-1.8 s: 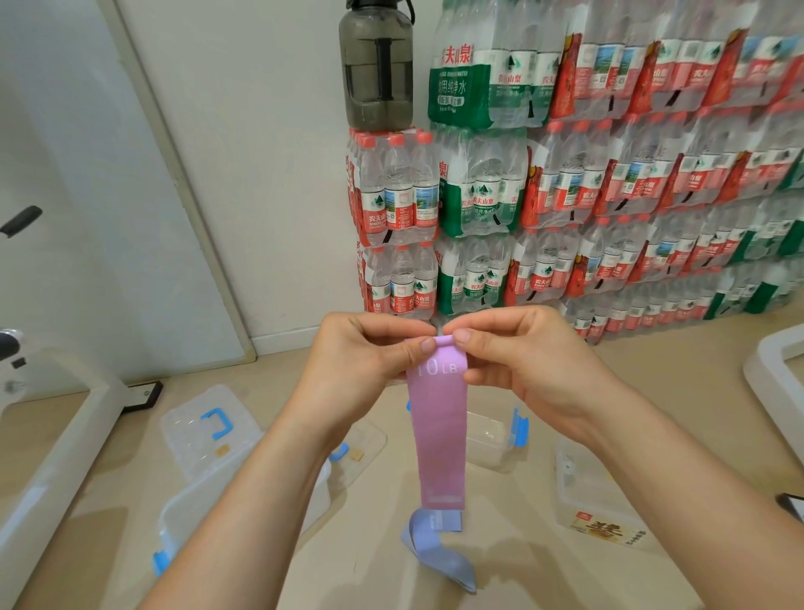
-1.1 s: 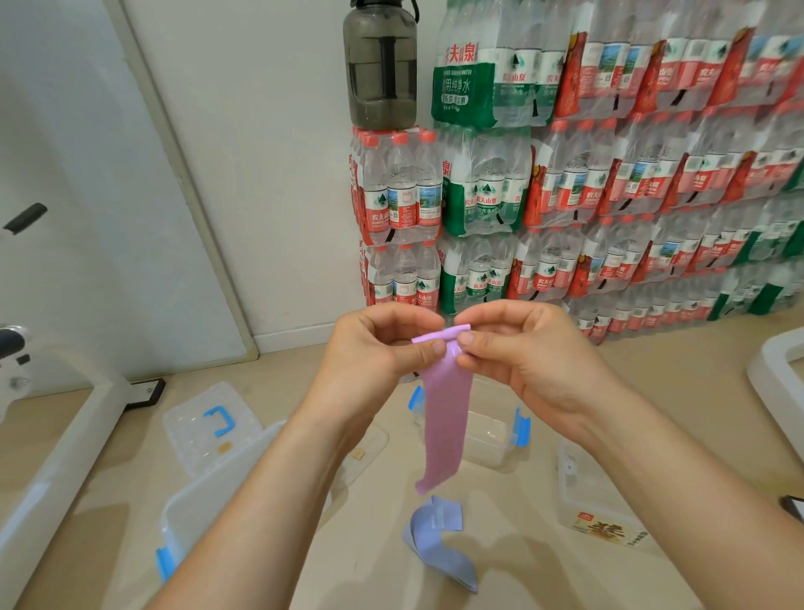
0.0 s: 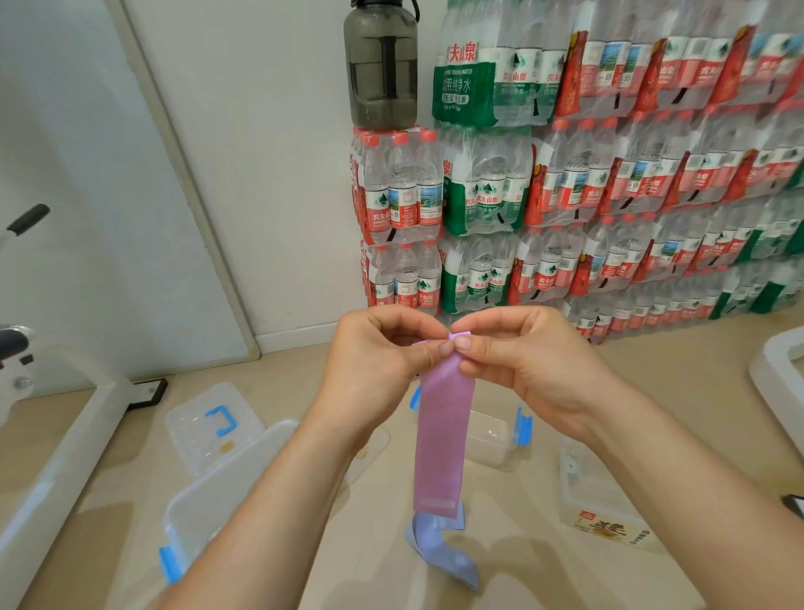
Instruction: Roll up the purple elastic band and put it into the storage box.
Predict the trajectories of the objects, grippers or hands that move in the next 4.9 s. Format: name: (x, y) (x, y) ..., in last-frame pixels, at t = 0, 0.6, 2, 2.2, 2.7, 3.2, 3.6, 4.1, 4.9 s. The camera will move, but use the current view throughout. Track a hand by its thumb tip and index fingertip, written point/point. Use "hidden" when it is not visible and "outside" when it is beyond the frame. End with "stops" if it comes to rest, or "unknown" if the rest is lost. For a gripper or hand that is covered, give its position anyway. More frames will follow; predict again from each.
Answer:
purple elastic band: (443, 421) (435, 409) (456, 393) (459, 389) (445, 407) (457, 405) (462, 392) (465, 399) (472, 431)
left hand: (455, 346)/(448, 337) (445, 342)/(440, 330) (445, 339)/(437, 326) (447, 343)/(440, 327) (452, 335)/(444, 329) (449, 340)/(441, 324) (452, 330)/(450, 328) (465, 383)/(470, 317) (461, 435)/(486, 351)
right hand: (452, 345)/(448, 331) (459, 330)/(449, 328) (455, 337)/(461, 320) (457, 337)/(465, 323) (457, 334)/(462, 332) (458, 334)/(458, 331) (461, 341)/(460, 324) (466, 342)/(455, 312) (448, 375)/(439, 354)

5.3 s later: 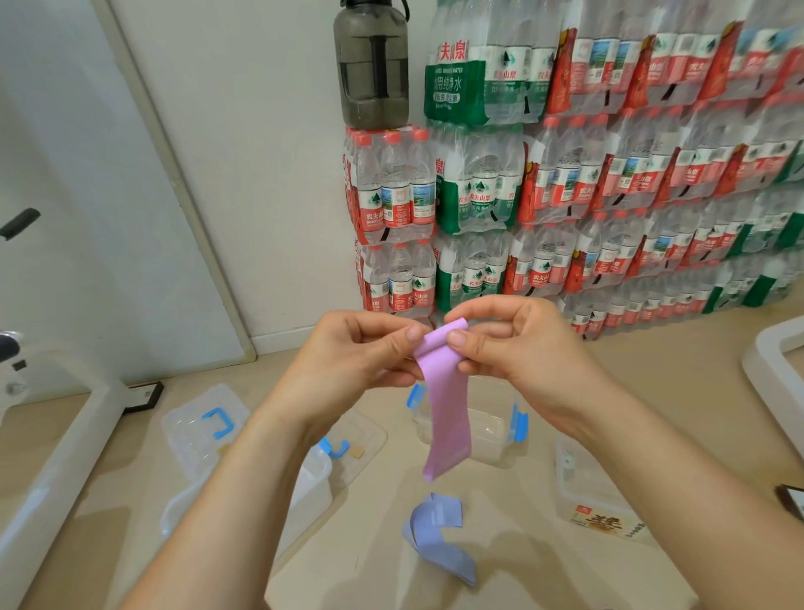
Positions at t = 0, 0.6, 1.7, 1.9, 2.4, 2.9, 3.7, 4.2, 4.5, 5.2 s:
purple elastic band: (446, 390) (441, 400) (440, 390) (435, 382) (443, 375) (452, 436) (463, 429) (467, 410) (463, 403) (437, 388)
left hand: (425, 335)/(432, 340) (424, 351)/(422, 334) (434, 332)/(433, 323) (435, 331)/(426, 317) (447, 358)/(446, 321) (437, 447)/(474, 371) (443, 448)/(468, 366) (436, 425)/(455, 347) (436, 414)/(452, 322) (431, 349)/(427, 336)
right hand: (447, 338)/(445, 322) (445, 345)/(441, 330) (442, 348)/(438, 322) (441, 353)/(436, 327) (452, 341)/(449, 313) (448, 391)/(425, 333) (423, 387)/(423, 362) (438, 363)/(428, 343) (442, 359)/(440, 336) (442, 342)/(442, 333)

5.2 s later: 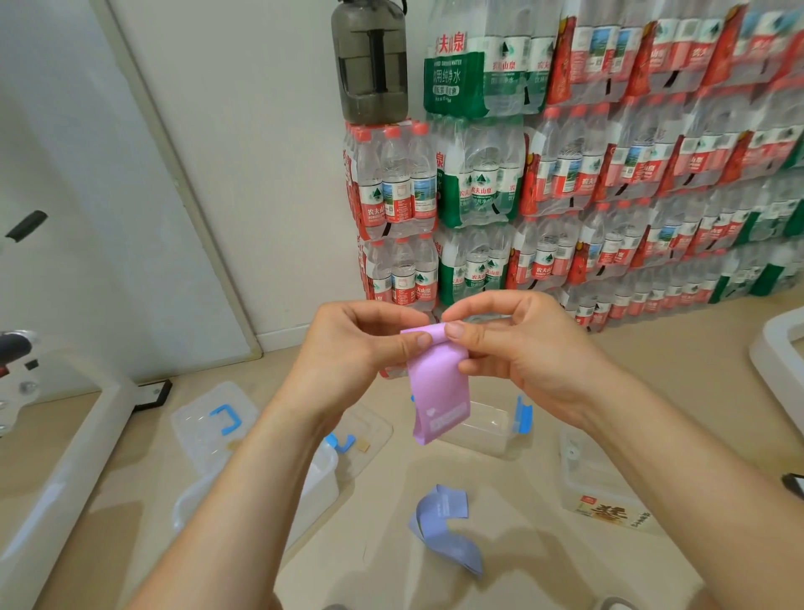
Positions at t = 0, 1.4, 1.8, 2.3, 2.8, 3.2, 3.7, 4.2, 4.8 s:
purple elastic band: (437, 377) (443, 368) (448, 366) (454, 356) (449, 359) (458, 341) (473, 330) (445, 305) (456, 330)
left hand: (431, 339)/(427, 327) (435, 336)/(439, 315) (439, 326)/(444, 322) (450, 332)/(445, 316) (447, 334)/(446, 320) (419, 342)/(450, 295) (462, 332)/(471, 317) (438, 298)/(441, 300) (447, 316)/(431, 294)
right hand: (441, 332)/(441, 323) (447, 326)/(438, 326) (448, 341)/(441, 325) (452, 329)/(451, 320) (452, 328)/(447, 328) (465, 324)/(462, 317) (470, 329)/(469, 314) (474, 284)/(450, 299) (459, 340)/(460, 294)

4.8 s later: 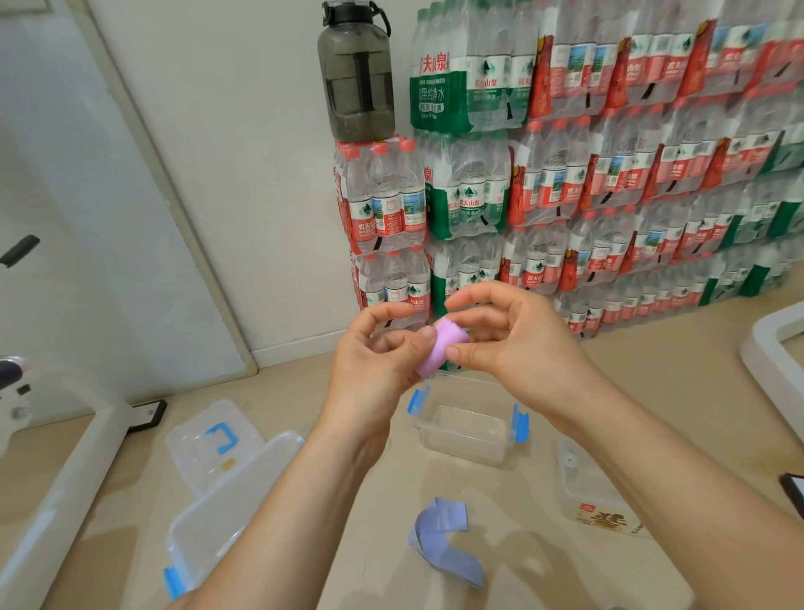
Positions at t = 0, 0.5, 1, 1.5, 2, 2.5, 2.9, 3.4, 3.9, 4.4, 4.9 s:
purple elastic band: (442, 345) (437, 328) (457, 367) (457, 371) (440, 347) (456, 282) (444, 336) (443, 408) (455, 406) (433, 448) (423, 449)
clear storage box with blue latches: (467, 421) (467, 421) (467, 421) (467, 421) (467, 421) (467, 421) (467, 421) (467, 421) (470, 422) (471, 447) (469, 442)
left hand: (433, 331)/(417, 310) (446, 334)/(441, 324) (479, 412)/(475, 320) (482, 415)/(486, 310) (434, 349)/(431, 331) (442, 276)/(437, 277) (437, 334)/(432, 336) (437, 412)/(432, 413) (422, 421)/(429, 413) (415, 448)/(413, 428) (415, 443)/(413, 421)
right hand: (446, 355)/(444, 310) (438, 333)/(442, 313) (461, 359)/(448, 310) (452, 365)/(456, 265) (457, 365)/(445, 332) (469, 281)/(469, 266) (442, 335)/(443, 329) (444, 394)/(444, 401) (461, 401)/(458, 398) (434, 446)/(432, 442) (421, 448)/(421, 448)

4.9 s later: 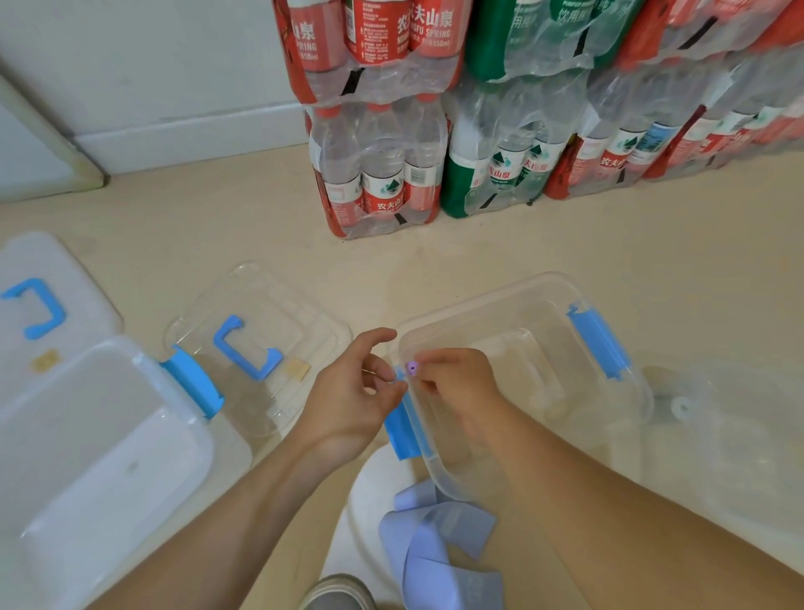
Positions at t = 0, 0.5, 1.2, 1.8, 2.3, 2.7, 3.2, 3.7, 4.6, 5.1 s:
clear lid with blue handle: (254, 348) (254, 348) (254, 348) (256, 346) (255, 220) (350, 211) (520, 359) (518, 372) stops
left hand: (403, 381)/(400, 335) (403, 375)/(403, 329) (403, 368)/(406, 326) (301, 408)/(310, 380) (162, 257)/(190, 177) (140, 273)/(115, 178) (402, 404)/(413, 381) (439, 419)/(437, 403) (427, 406)/(403, 375) (421, 405)/(409, 374)
right hand: (410, 372)/(409, 367) (435, 356)/(425, 356) (414, 364)/(416, 360) (468, 311)/(453, 315) (386, 247)/(396, 210) (470, 191)/(453, 172) (654, 336)/(640, 339) (631, 352)/(618, 337) (610, 365)/(614, 337) (612, 367)/(599, 348)

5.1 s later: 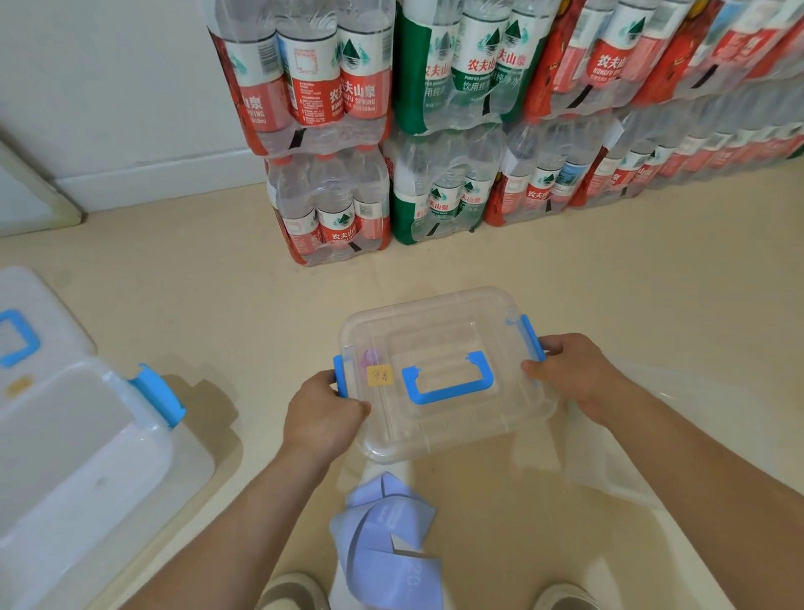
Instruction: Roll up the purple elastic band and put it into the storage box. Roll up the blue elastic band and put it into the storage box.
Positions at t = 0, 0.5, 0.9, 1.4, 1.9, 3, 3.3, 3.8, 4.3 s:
blue elastic band: (384, 543) (384, 543) (384, 543) outside hidden hidden hidden hidden hidden
left hand: (360, 407)/(353, 381) (361, 399)/(355, 390) (329, 512)/(348, 518) (283, 605)/outside unknown
right hand: (525, 368)/(517, 353) (526, 362)/(532, 358) (448, 474)/(416, 456) outside/(364, 572) unknown

